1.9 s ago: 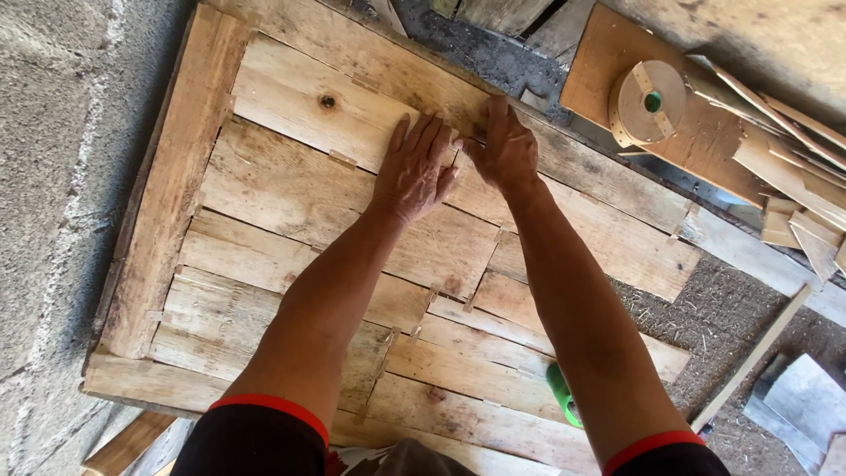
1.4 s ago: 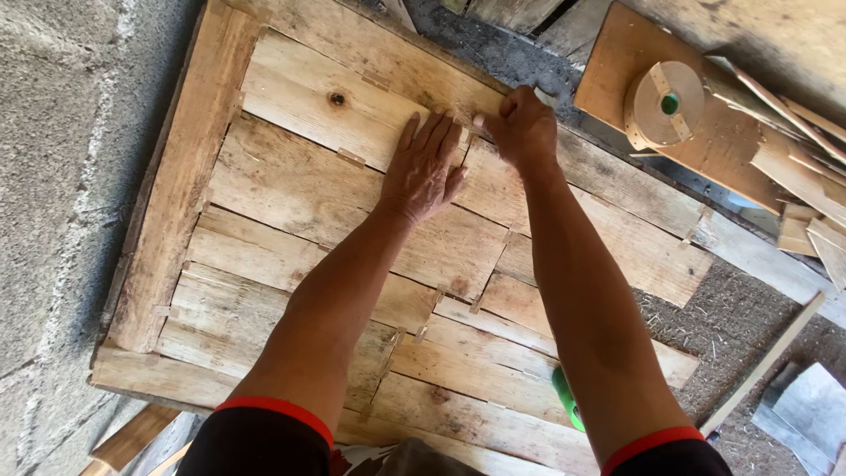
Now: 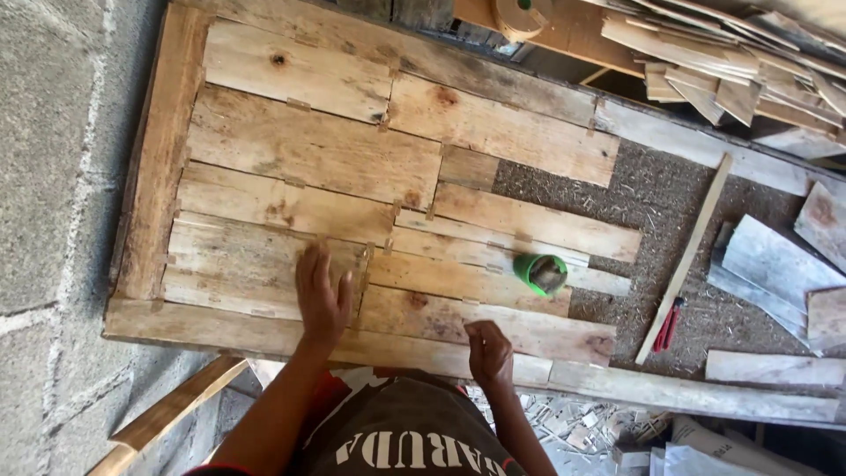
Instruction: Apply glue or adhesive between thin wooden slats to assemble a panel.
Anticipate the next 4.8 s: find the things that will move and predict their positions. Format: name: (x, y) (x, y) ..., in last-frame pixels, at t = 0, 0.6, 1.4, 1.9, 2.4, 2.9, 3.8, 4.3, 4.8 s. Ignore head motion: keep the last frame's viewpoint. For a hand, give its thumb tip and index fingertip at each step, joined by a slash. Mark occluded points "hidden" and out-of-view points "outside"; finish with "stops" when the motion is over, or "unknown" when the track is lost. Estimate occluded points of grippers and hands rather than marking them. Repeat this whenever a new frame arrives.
long narrow wooden stick: (685, 258) (685, 258) (696, 229) (729, 242) (812, 306) (812, 312) (776, 307) stops
red utility knife: (668, 325) (668, 325) (668, 325) (668, 325) (668, 325) (668, 325) (691, 302) (720, 314) (720, 314)
left hand: (348, 275)/(326, 253) (357, 341)/(318, 317) (383, 356)/(341, 340) (382, 354)/(342, 340) (379, 353)/(339, 340) (373, 351)/(332, 338) (363, 348)/(320, 337) (373, 349)/(334, 333) (390, 348)/(364, 344)
right hand: (471, 328)/(469, 329) (617, 342)/(621, 336) (640, 316)/(664, 315) (681, 329)/(672, 326) (722, 332)/(716, 324) (720, 317)/(732, 321) (649, 307)/(666, 305) (637, 332)/(657, 328) (631, 359)/(651, 358)

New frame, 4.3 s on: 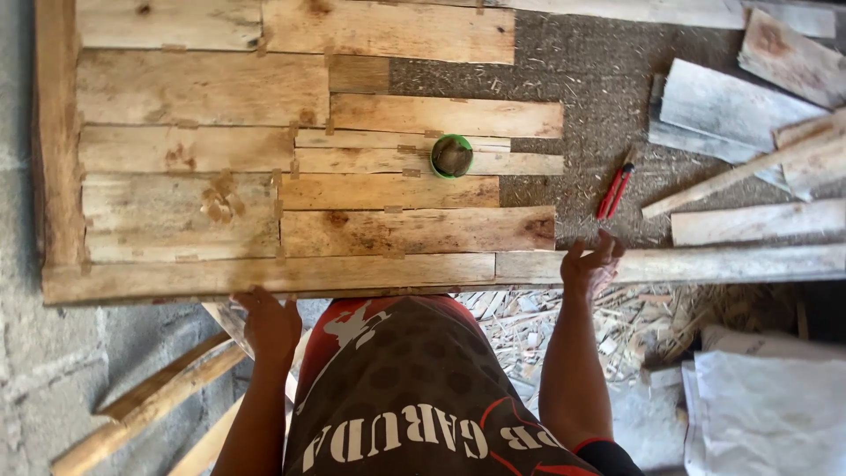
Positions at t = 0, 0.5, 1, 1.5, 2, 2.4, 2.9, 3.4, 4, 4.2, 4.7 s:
pale thin wooden slat: (759, 222) (759, 222) (759, 222) (765, 217) (774, 216) (717, 208) (533, 134) (507, 83) (503, 82) (506, 91) (486, 71)
left hand: (292, 298)/(248, 287) (305, 292)/(281, 294) (373, 285)/(354, 285) (441, 291)/(423, 282) (482, 270)/(469, 262) (570, 215)/(563, 176) (432, 137)/(434, 132) (375, 104)/(376, 98) (360, 93)/(364, 86) (364, 106)/(367, 88) (370, 117)/(373, 96)
right hand: (582, 242)/(601, 233) (579, 271)/(599, 265) (680, 246)/(703, 244) (689, 248)/(688, 208) (691, 234)/(712, 198) (620, 217)/(622, 171) (577, 129)/(590, 95) (562, 116)/(574, 110) (549, 113)/(546, 116) (546, 110)/(544, 116) (531, 105)/(529, 111)

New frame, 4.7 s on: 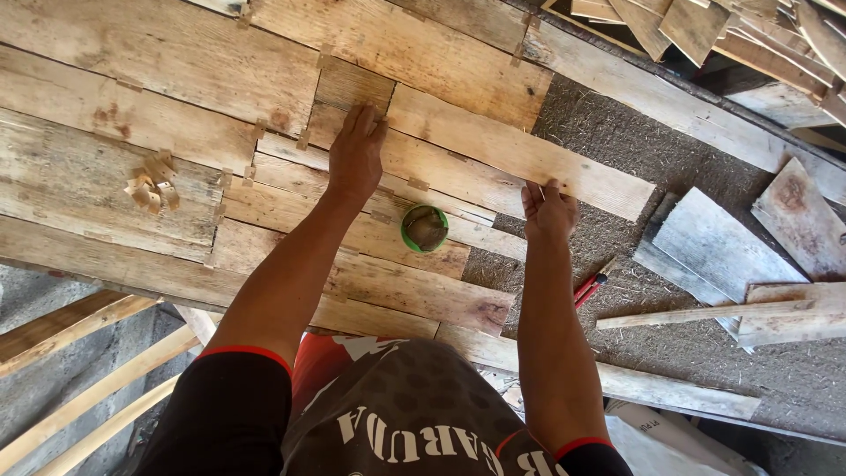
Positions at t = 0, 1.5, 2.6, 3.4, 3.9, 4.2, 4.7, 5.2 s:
pale thin wooden slat: (521, 152) (507, 144) (505, 140) (502, 140) (502, 140) (501, 130) stops
left hand: (373, 143)/(383, 120) (371, 143)/(383, 121) (371, 141)/(384, 117) (373, 140)/(382, 118) (374, 138)/(384, 119) (376, 136)/(384, 111) (334, 225)/(334, 225) (253, 308)/(260, 314)
right hand: (556, 179)/(552, 183) (590, 196)/(621, 197) (586, 194)/(618, 195) (586, 193)/(618, 192) (586, 197)/(626, 196) (597, 205)/(633, 210) (563, 288)/(574, 279) (548, 276)/(557, 268)

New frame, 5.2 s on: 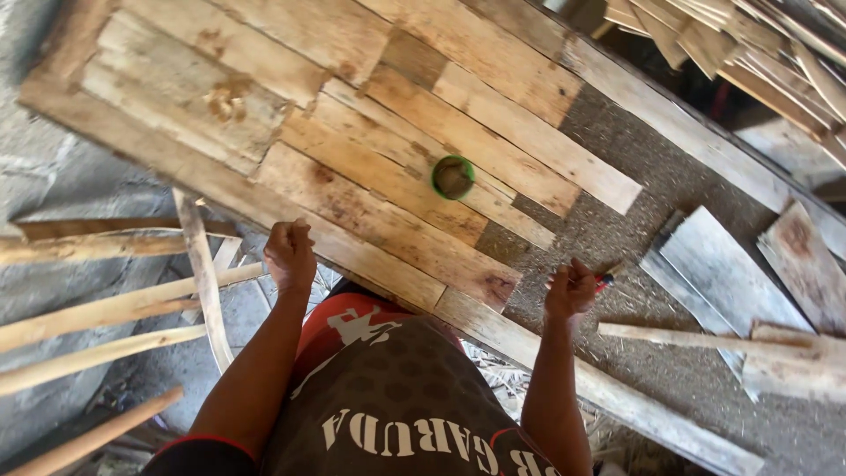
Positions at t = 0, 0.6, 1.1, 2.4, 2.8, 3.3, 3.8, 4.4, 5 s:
small brown paper tape piece: hidden (212, 128) (206, 112) (391, 222) (419, 217) (448, 194) (452, 186) (467, 195) (457, 194)
left hand: (299, 219)/(302, 229) (221, 134)/(220, 128) (219, 115)/(215, 114) (370, 232)/(374, 225) (412, 225)/(408, 194) (444, 192)/(442, 166) (442, 180)/(435, 157) (462, 184)/(431, 172) (446, 181)/(435, 169)
right hand: (564, 265)/(574, 259) (538, 289)/(548, 281) (520, 280)/(528, 274) (407, 224)/(406, 218) (430, 221)/(430, 211) (455, 198)/(457, 199) (464, 189)/(466, 192) (467, 194)/(485, 193) (462, 198)/(482, 184)

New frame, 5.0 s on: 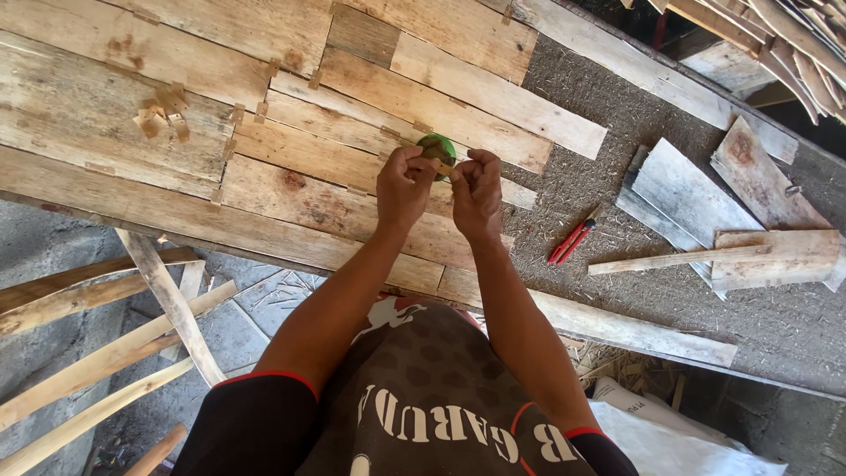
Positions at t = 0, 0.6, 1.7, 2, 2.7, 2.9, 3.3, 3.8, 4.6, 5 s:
small brown paper tape piece: (446, 169) (435, 163) (496, 185) (520, 171) (505, 115) stops
left hand: (432, 158)/(417, 149) (427, 159)/(413, 143) (504, 179)/(499, 159) (532, 164)/(527, 142) (525, 154)/(513, 120) (524, 153)/(513, 119) (510, 145)/(512, 125) (509, 149)/(510, 131) (515, 148)/(513, 111) (517, 148)/(514, 112)
right hand: (452, 172)/(469, 154) (460, 174)/(461, 153) (515, 185)/(511, 184) (537, 167)/(536, 168) (522, 108)/(526, 109) (520, 107)/(523, 108) (520, 109)/(523, 109) (516, 110)/(523, 111) (515, 114)/(534, 103) (521, 110)/(538, 105)

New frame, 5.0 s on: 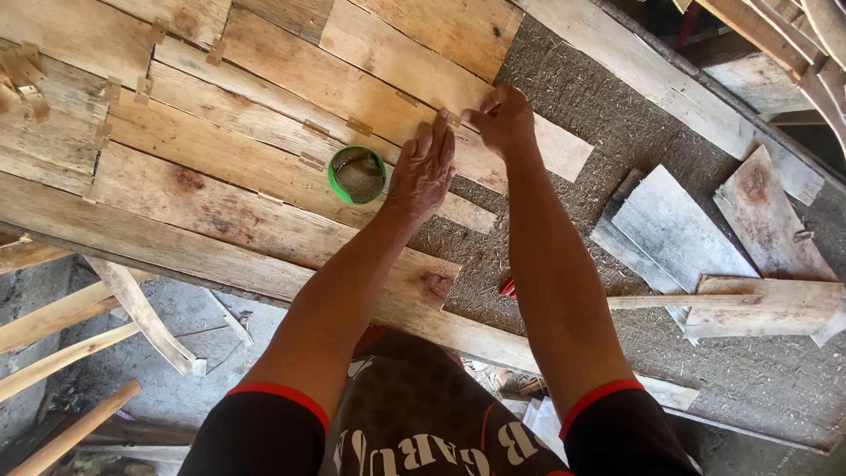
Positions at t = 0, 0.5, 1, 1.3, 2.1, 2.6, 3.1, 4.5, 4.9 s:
small brown paper tape piece: hidden hidden hidden hidden hidden hidden outside (257, 232) (312, 214)
left hand: (451, 165)/(446, 123) (449, 166)/(443, 107) (465, 165)/(439, 100) (467, 160)/(445, 97) (466, 179)/(434, 122) (252, 255)/(243, 246) (12, 121)/outside (254, 230)/(258, 221) (292, 223)/(296, 215)
right hand: (463, 116)/(485, 112) (460, 121)/(484, 111) (459, 118)/(488, 109) (461, 105)/(487, 106) (486, 114)/(483, 97) (464, 130)/(469, 108) (416, 238)/(418, 225) (256, 229)/(259, 215) (322, 216)/(329, 216)

